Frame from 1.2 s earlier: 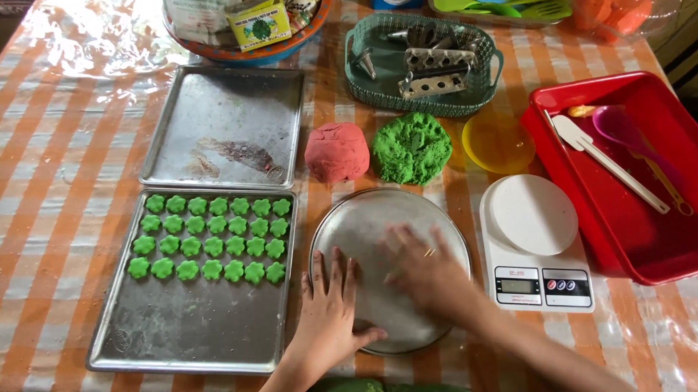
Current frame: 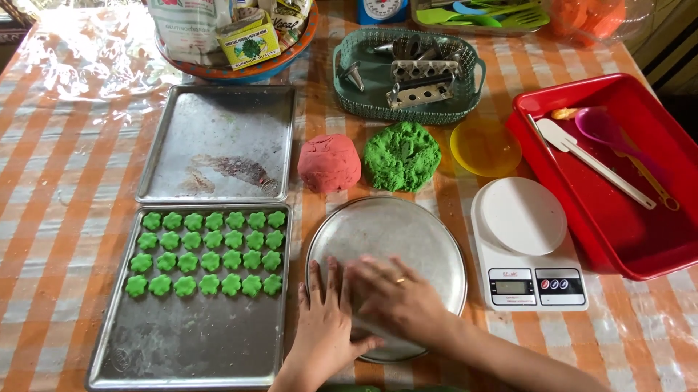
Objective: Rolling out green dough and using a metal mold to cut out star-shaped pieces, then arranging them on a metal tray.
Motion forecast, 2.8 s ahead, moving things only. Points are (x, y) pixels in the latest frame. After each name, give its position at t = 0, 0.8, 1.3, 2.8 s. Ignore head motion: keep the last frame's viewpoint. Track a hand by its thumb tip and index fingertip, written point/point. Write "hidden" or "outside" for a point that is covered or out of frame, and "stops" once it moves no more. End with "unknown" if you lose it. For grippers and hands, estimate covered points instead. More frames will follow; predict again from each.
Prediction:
small green dough ball: hidden (400, 245) (399, 253) (390, 257)
thin metal rolling rod: (544, 143) (544, 143) (544, 143) (570, 182)
left hand: (386, 343)/(347, 266) (387, 341)/(347, 268) (385, 342)/(346, 269) (401, 270)/(399, 228)
right hand: (360, 312)/(350, 271) (385, 224)/(377, 199) (385, 241)/(373, 210) (595, 201)/(582, 200)

